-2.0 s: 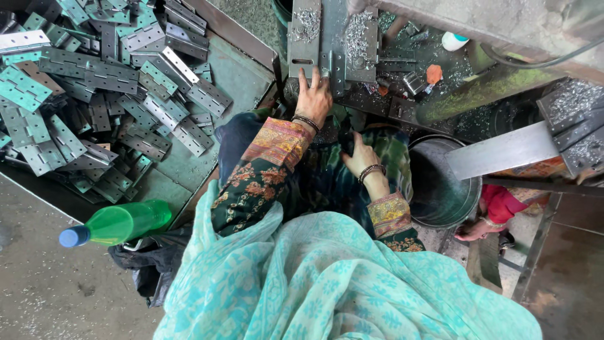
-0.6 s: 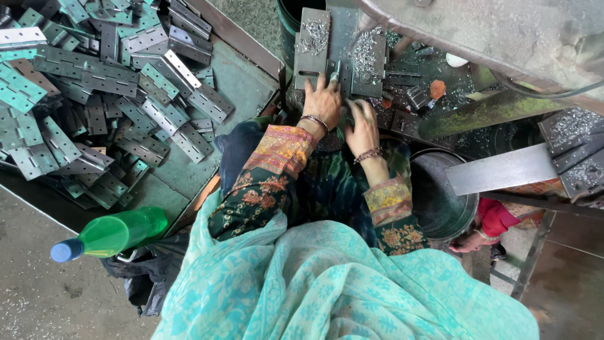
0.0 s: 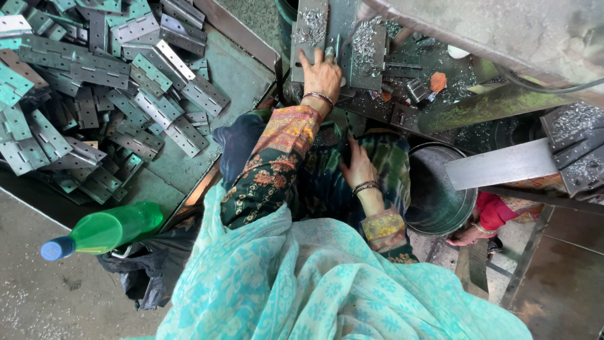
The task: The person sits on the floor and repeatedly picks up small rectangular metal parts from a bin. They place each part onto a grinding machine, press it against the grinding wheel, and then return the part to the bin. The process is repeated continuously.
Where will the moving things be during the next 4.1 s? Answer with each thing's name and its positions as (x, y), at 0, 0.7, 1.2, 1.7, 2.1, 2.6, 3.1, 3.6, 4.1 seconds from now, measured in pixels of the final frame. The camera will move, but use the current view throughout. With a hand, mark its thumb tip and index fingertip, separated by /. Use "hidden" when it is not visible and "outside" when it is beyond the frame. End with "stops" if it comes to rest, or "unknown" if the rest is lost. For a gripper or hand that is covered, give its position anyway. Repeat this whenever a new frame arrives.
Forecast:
steel hinge: (338, 53) (340, 50) (344, 35) (344, 30) (346, 22) (339, 19) stops
left hand: (333, 77)/(331, 73) (334, 75)/(334, 68) (335, 63)/(333, 59) (337, 70)/(332, 60) (338, 63)/(335, 55) (280, 68)/(278, 50) (197, 147)/(177, 139) (198, 140)/(167, 135) (185, 138)/(155, 126)

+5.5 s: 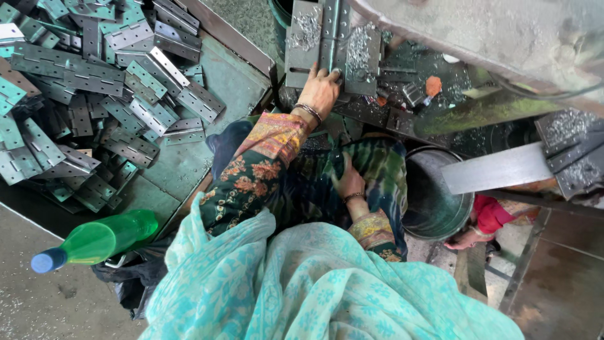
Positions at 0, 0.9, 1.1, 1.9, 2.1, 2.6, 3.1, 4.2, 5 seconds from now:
steel hinge: (331, 57) (334, 41) (332, 46) (331, 47) (332, 47) (331, 46) (333, 38) (337, 21) (328, 77)
machine lever with black grip: (338, 165) (341, 157) (342, 151) (340, 157) (338, 161) (341, 158) (343, 152) (339, 161) (343, 152)
left hand: (335, 90)/(336, 86) (326, 72)/(324, 68) (327, 79)/(325, 75) (327, 82)/(323, 80) (327, 82)/(324, 79) (325, 84)/(324, 79) (328, 77)/(326, 71) (330, 63)/(330, 51) (323, 106)/(321, 98)

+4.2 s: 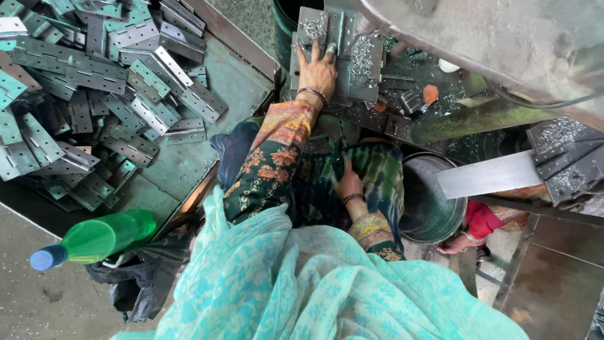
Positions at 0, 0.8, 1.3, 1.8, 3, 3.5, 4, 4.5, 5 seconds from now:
steel hinge: (340, 33) (329, 86) (330, 81) (335, 97) (333, 69) (334, 63) (337, 58) (335, 40) (337, 36)
machine lever with black grip: (338, 168) (343, 159) (352, 132) (352, 132) (340, 164) (343, 162) (341, 171) (337, 167) (333, 173)
left hand: (331, 73)/(332, 61) (323, 114)/(321, 106) (324, 89)/(323, 80) (314, 84)/(319, 64) (327, 94)/(324, 85) (327, 89)/(326, 81) (334, 82)/(329, 76) stops
right hand: (328, 176)/(344, 157) (337, 172)/(352, 148) (350, 140)/(368, 120) (351, 121)/(348, 103) (335, 177)/(348, 150) (338, 175)/(351, 151) (333, 175)/(350, 151) (328, 174)/(342, 155) (328, 176)/(342, 157)

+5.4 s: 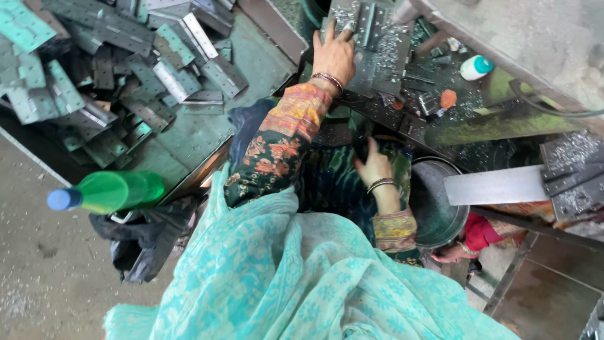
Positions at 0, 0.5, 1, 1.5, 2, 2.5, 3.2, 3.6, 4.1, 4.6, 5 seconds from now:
steel hinge: (202, 102) (204, 103) (207, 119) (206, 120) (241, 77) (373, 69) (368, 46) (370, 45) (374, 45) (380, 29) (380, 27)
machine lever with black grip: (361, 149) (365, 146) (367, 146) (364, 142) (366, 141) (369, 143) (354, 159) (360, 152) (356, 162) (356, 159) (361, 154)
left hand: (356, 58)/(351, 43) (235, 105)/(234, 100) (231, 113)/(229, 112) (213, 127)/(194, 114) (241, 86)/(225, 55) (358, 67)/(363, 48) (359, 78)/(356, 70) (360, 74)/(357, 69) (362, 74)/(359, 68) (368, 62)/(364, 50) (369, 62)/(367, 47)
right hand: (355, 159)/(371, 139) (357, 156)/(372, 134) (359, 155)/(373, 133) (357, 155)/(374, 132) (361, 157)/(378, 132) (366, 160)/(384, 134) (347, 164)/(364, 144) (353, 164)/(371, 141) (348, 165)/(366, 146) (347, 166)/(365, 148) (356, 166)/(372, 146)

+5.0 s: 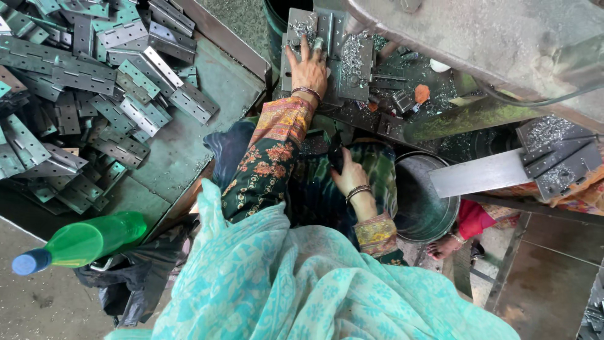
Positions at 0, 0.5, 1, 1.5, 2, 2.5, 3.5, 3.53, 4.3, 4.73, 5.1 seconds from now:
steel hinge: (330, 34) (328, 36) (322, 71) (321, 83) (329, 81) (326, 69) (329, 53) (329, 51) (331, 29) (330, 36) (334, 32)
machine lever with black grip: (336, 159) (335, 164) (336, 148) (348, 132) (339, 118) (339, 140) (339, 157) (339, 155) (338, 156) (340, 157) (335, 160)
left hand: (327, 68)/(323, 54) (323, 68)/(319, 55) (317, 106)/(319, 90) (319, 95)/(323, 83) (308, 76)/(311, 51) (327, 89)/(324, 82) (322, 79)/(319, 72) (323, 79)/(320, 72) (325, 59)/(322, 55) (325, 72)/(322, 65) (328, 64)/(324, 56)
right hand: (333, 171)/(345, 149) (328, 171)/(342, 151) (331, 160)/(346, 137) (341, 137)/(356, 116) (341, 107)/(342, 85) (334, 146)/(342, 125) (332, 169)/(346, 143) (332, 169)/(346, 144) (332, 164)/(346, 143) (330, 166)/(344, 143) (326, 168)/(340, 150)

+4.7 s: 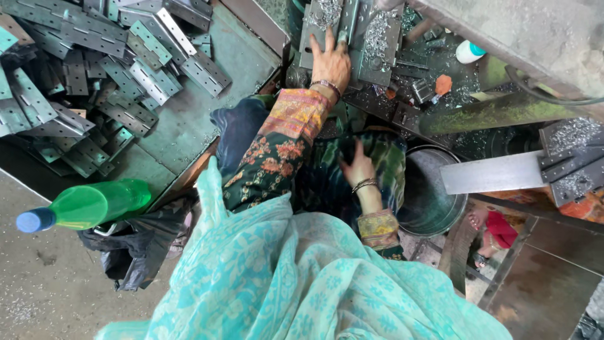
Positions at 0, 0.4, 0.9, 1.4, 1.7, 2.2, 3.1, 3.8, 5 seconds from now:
steel hinge: (352, 23) (357, 18) (355, 12) (346, 10) stops
steel hinge: (155, 81) (155, 81) (155, 81) (155, 81) (155, 81) (150, 77) (189, 114) (335, 54) (342, 34)
left hand: (343, 60)/(340, 53) (347, 52)/(344, 44) (346, 53)/(343, 45) (334, 43)/(326, 30) (253, 60)/(245, 48) (179, 102)/(166, 90) (196, 128)/(164, 118) (331, 89)/(331, 74) (335, 61)/(332, 53)

